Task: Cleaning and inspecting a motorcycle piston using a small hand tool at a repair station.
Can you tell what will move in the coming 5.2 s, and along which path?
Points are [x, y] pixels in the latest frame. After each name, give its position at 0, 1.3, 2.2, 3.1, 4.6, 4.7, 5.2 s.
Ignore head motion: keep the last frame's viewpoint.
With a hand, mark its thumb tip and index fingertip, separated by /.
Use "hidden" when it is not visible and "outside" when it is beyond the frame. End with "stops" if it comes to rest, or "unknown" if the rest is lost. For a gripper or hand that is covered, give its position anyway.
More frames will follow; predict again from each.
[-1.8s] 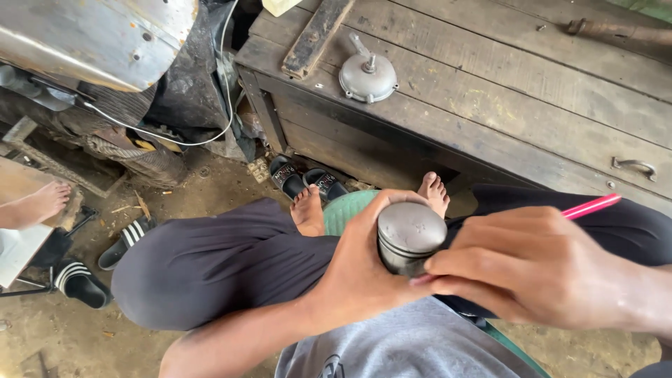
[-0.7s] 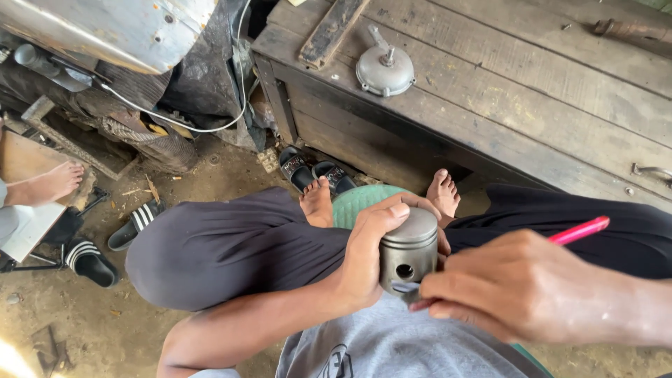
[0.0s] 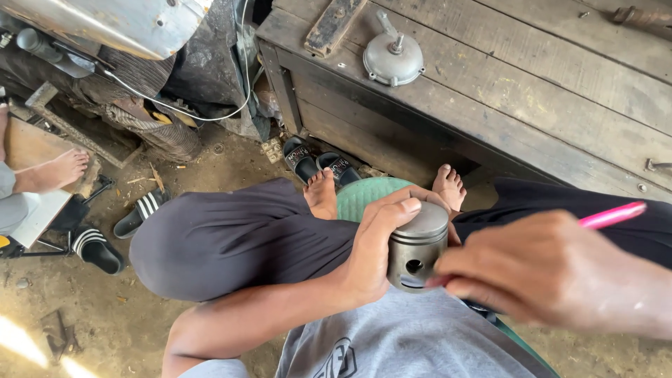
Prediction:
small pink-handled brush: [595, 220] [585, 226] [589, 217] [639, 198] [603, 224] [625, 208] [604, 221]
left hand: [408, 209]/[442, 217] [413, 205]/[443, 206] [415, 209]/[445, 207] [417, 212]/[445, 208] stops
right hand: [455, 291]/[440, 272] [453, 296]/[441, 271] [454, 297]/[442, 271] [473, 261]/[471, 236] [469, 276]/[463, 257] [468, 279]/[460, 259] [462, 294]/[448, 276]

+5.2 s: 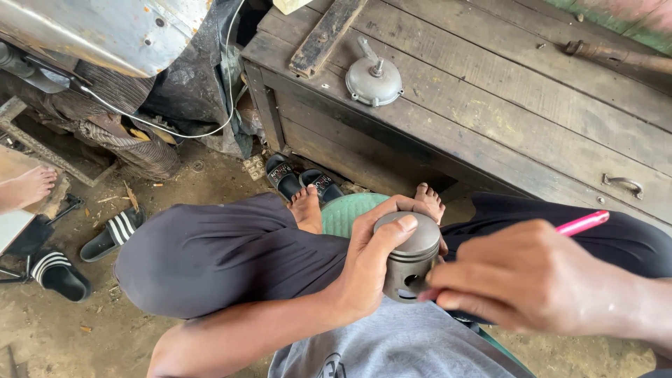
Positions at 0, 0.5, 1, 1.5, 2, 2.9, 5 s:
gray metal piston: [410, 257] [411, 257] [409, 256] [414, 256] [406, 254] [398, 230] [412, 237]
small pink-handled brush: [569, 228] [588, 217] [575, 225] [583, 227] [570, 229] [465, 208] [593, 224]
left hand: [405, 222]/[431, 222] [406, 223]/[435, 223] [406, 225]/[432, 222] [410, 224]/[436, 222] [401, 219]/[427, 219] [391, 197]/[416, 196] [410, 211]/[447, 191]
right hand: [446, 301]/[432, 284] [452, 289]/[449, 266] [446, 300]/[442, 284] [453, 299]/[447, 273] [448, 296]/[442, 269] [468, 222]/[460, 201] [548, 271]/[554, 245]

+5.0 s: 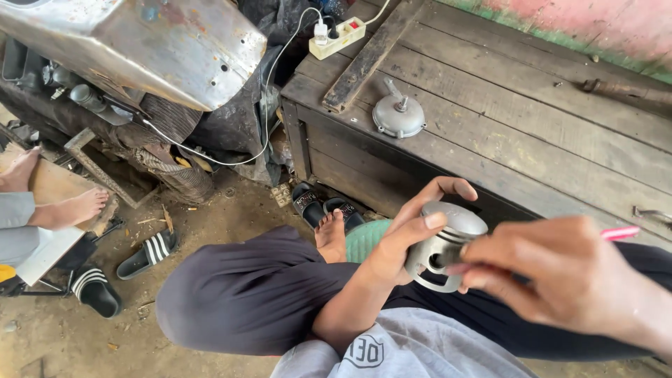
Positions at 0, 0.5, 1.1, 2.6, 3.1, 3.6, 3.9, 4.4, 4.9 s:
gray metal piston: [443, 247] [450, 261] [454, 266] [454, 266] [454, 263] [456, 266] stops
small pink-handled brush: [610, 234] [502, 269] [494, 287] [505, 269] [630, 256] [617, 264] [629, 262] [617, 260] [648, 255]
left hand: [442, 222]/[474, 206] [450, 238]/[481, 218] [450, 242]/[483, 222] [452, 242]/[483, 223] [451, 239]/[481, 222] [449, 242]/[481, 224] [450, 242]/[481, 225] [448, 241]/[479, 222] [453, 246]/[485, 232]
right hand: [572, 279]/[575, 253] [490, 285]/[489, 260] [483, 301]/[481, 275] [494, 286]/[492, 264] [483, 295]/[479, 275] [476, 311]/[473, 290] [481, 308]/[474, 285] [477, 307]/[472, 285] [497, 285]/[496, 263]

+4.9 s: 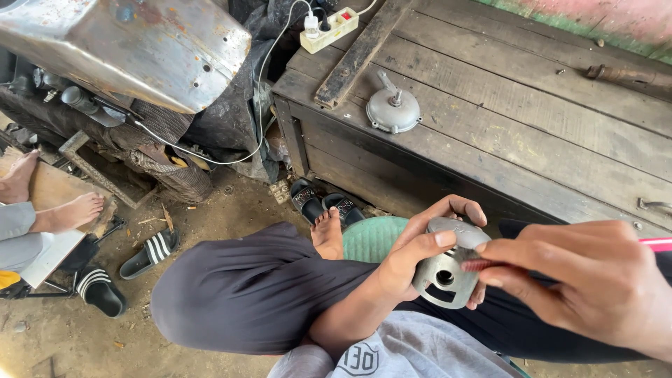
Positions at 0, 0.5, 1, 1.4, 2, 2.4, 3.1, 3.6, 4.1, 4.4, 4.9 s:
gray metal piston: [450, 264] [451, 261] [446, 265] [438, 256] [436, 255] [433, 248] [419, 236] [402, 223] [432, 240] stops
small pink-handled brush: [649, 245] [640, 254] [651, 250] [670, 235] [664, 241] [668, 214] [611, 207] [572, 202] [615, 237] [620, 243] [635, 237]
left hand: [446, 238]/[480, 223] [445, 235]/[478, 219] [439, 238]/[471, 221] [430, 224]/[462, 215] [423, 222]/[457, 213] [419, 214]/[454, 204] [406, 204]/[437, 193] [383, 192]/[417, 179] [418, 204]/[451, 200] stops
right hand: [492, 277]/[489, 256] [479, 298]/[471, 275] [480, 290]/[476, 271] [489, 267]/[489, 252] [479, 271]/[484, 254] [478, 249]/[477, 223] outside/[406, 7] [411, 241]/[421, 230] [456, 261]/[463, 246] [461, 275]/[469, 254] [470, 261]/[479, 243]

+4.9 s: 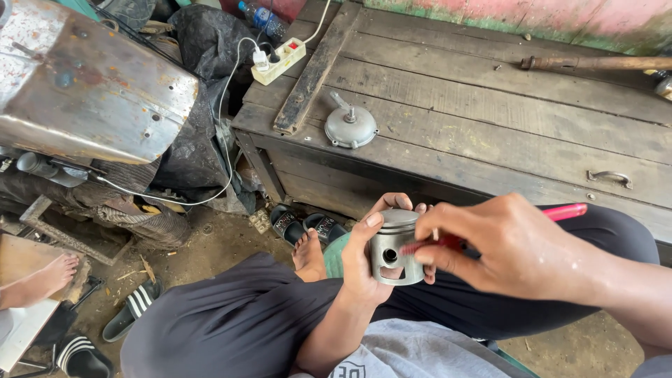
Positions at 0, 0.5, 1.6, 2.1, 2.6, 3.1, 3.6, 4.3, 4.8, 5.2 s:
small pink-handled brush: [554, 214] [559, 206] [558, 204] [541, 228] [559, 217] [555, 212] [547, 218] [533, 223] [548, 213] [536, 227]
right hand: [425, 260]/[428, 242] [429, 251]/[426, 229] [425, 243]/[424, 229] [417, 277]/[418, 266] [426, 259]/[428, 245] [426, 252]/[425, 236] [419, 269]/[417, 256] [409, 279]/[409, 262] [423, 256]/[416, 242] [413, 283]/[409, 269]

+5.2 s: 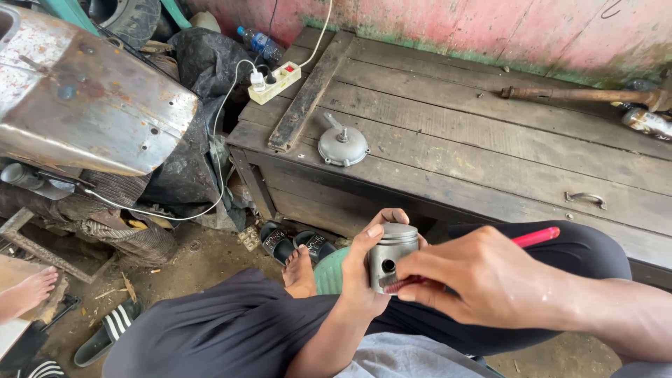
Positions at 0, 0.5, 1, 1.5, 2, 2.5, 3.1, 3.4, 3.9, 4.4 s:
small pink-handled brush: [524, 240] [520, 240] [533, 227] [534, 227] [526, 231] [521, 236] [531, 229] [533, 226] [526, 234] [522, 238]
right hand: [409, 295]/[405, 280] [408, 299]/[405, 284] [416, 271]/[412, 258] [418, 268]/[414, 250] [414, 286]/[408, 268] [411, 294]/[407, 280] [418, 275]/[411, 261] [417, 271]/[412, 256] [413, 291]/[407, 274] [414, 294]/[407, 278]

